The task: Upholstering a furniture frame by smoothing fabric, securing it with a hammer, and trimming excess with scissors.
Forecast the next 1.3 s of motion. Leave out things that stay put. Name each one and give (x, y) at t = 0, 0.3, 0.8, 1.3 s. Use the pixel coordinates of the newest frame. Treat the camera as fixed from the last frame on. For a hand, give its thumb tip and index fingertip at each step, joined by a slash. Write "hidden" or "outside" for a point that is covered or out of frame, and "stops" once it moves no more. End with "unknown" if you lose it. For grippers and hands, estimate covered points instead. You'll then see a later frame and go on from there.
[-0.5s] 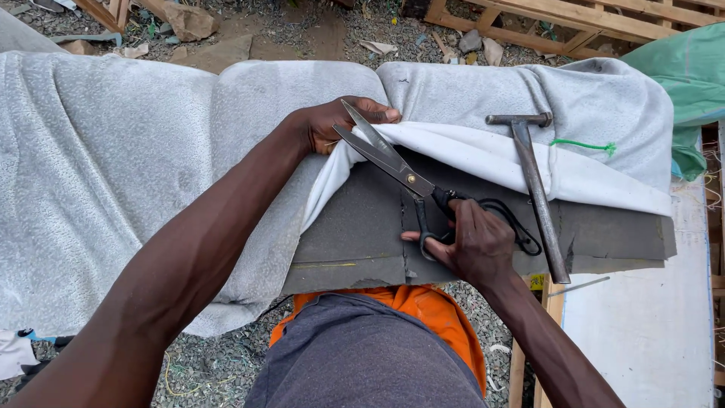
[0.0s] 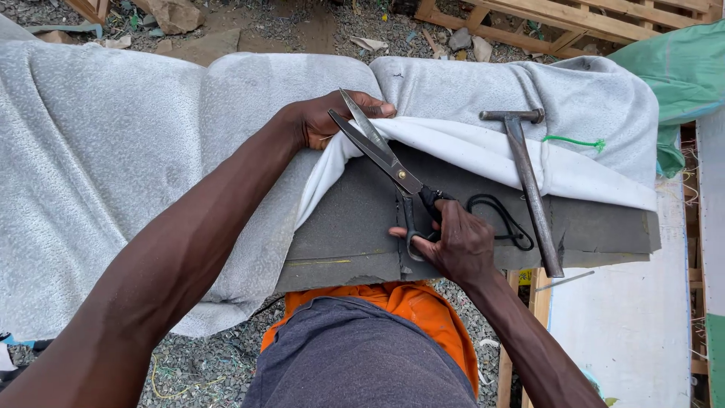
right hand: (403, 231)/(433, 209) (388, 233)/(431, 202) (392, 234)/(431, 207) (386, 238)/(420, 229)

